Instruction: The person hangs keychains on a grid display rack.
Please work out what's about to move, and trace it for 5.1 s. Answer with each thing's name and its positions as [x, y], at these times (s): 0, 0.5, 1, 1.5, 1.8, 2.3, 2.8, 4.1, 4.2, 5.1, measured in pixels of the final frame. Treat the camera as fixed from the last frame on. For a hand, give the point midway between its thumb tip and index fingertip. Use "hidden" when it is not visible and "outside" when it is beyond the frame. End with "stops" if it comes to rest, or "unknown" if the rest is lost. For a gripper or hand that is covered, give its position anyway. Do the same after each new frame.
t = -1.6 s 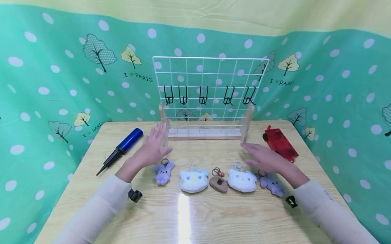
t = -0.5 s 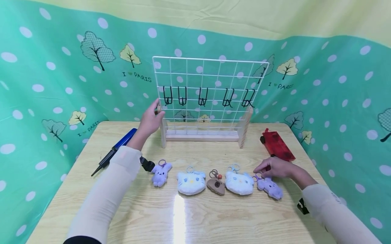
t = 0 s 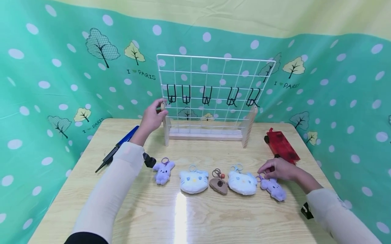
purple plush bunny keychain: [274, 189] [274, 189] [273, 188] [269, 180] [264, 174] [259, 164] [256, 153] [254, 126] [252, 125] [251, 120]
right hand: [260, 177] [262, 175] [262, 172] [260, 164] [260, 160] [261, 152] [260, 141] [261, 113] [260, 112] [257, 107]

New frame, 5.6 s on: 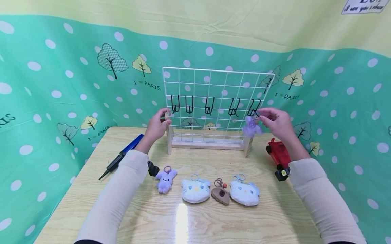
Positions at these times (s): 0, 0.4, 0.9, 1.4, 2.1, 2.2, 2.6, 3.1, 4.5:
right hand: [258, 114] [259, 119] [255, 136] [247, 153] [241, 170] [240, 173] [239, 178] [240, 179] [243, 173]

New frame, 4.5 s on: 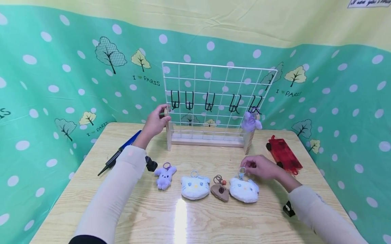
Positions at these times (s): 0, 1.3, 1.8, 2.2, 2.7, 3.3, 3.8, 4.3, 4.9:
white plush cat keychain: [244, 190] [236, 158] [236, 152] [238, 148] [233, 141] [232, 132] [232, 130] [230, 129] [230, 126]
right hand: [242, 171] [243, 148] [243, 141] [244, 133] [241, 125] [241, 115] [240, 115] [238, 125] [226, 151]

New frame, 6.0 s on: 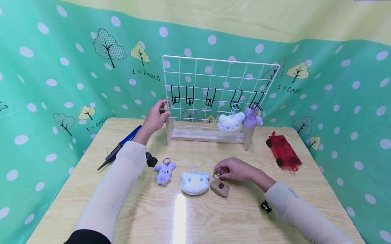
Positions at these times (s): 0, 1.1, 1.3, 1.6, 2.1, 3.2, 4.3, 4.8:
brown plush keychain: [219, 188] [220, 187] [220, 187] [220, 187] [220, 187] [215, 164] [211, 147] [208, 140]
right hand: [216, 176] [222, 177] [222, 178] [223, 179] [224, 177] [216, 149] [210, 134] [208, 126]

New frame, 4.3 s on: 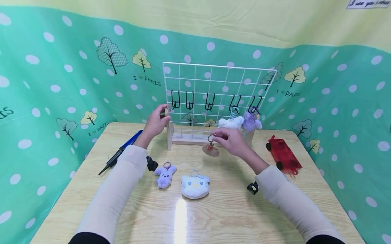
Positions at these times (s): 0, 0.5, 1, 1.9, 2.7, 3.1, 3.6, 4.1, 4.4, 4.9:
brown plush keychain: [211, 150] [207, 143] [207, 137] [206, 127] [205, 128] [206, 132] [207, 129] [208, 122] stops
left hand: [168, 110] [168, 111] [168, 111] [168, 111] [168, 111] [168, 111] [168, 111] [161, 117] [162, 141] [164, 164]
right hand: [210, 137] [207, 129] [207, 122] [207, 112] [208, 113] [209, 115] [210, 113] [224, 124] [241, 135] [263, 127]

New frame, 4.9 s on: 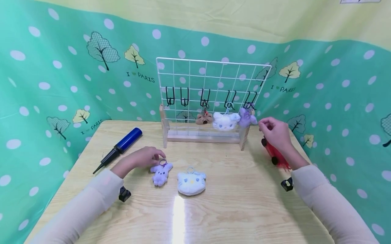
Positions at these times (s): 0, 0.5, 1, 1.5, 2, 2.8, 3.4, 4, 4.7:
purple plush bunny keychain: [161, 174] [161, 176] [161, 175] [163, 175] [163, 177] [165, 171] [170, 158] [177, 146] [181, 135]
left hand: [159, 162] [160, 164] [161, 165] [160, 167] [161, 167] [164, 155] [168, 144] [173, 131] [178, 121]
right hand: [258, 123] [253, 111] stops

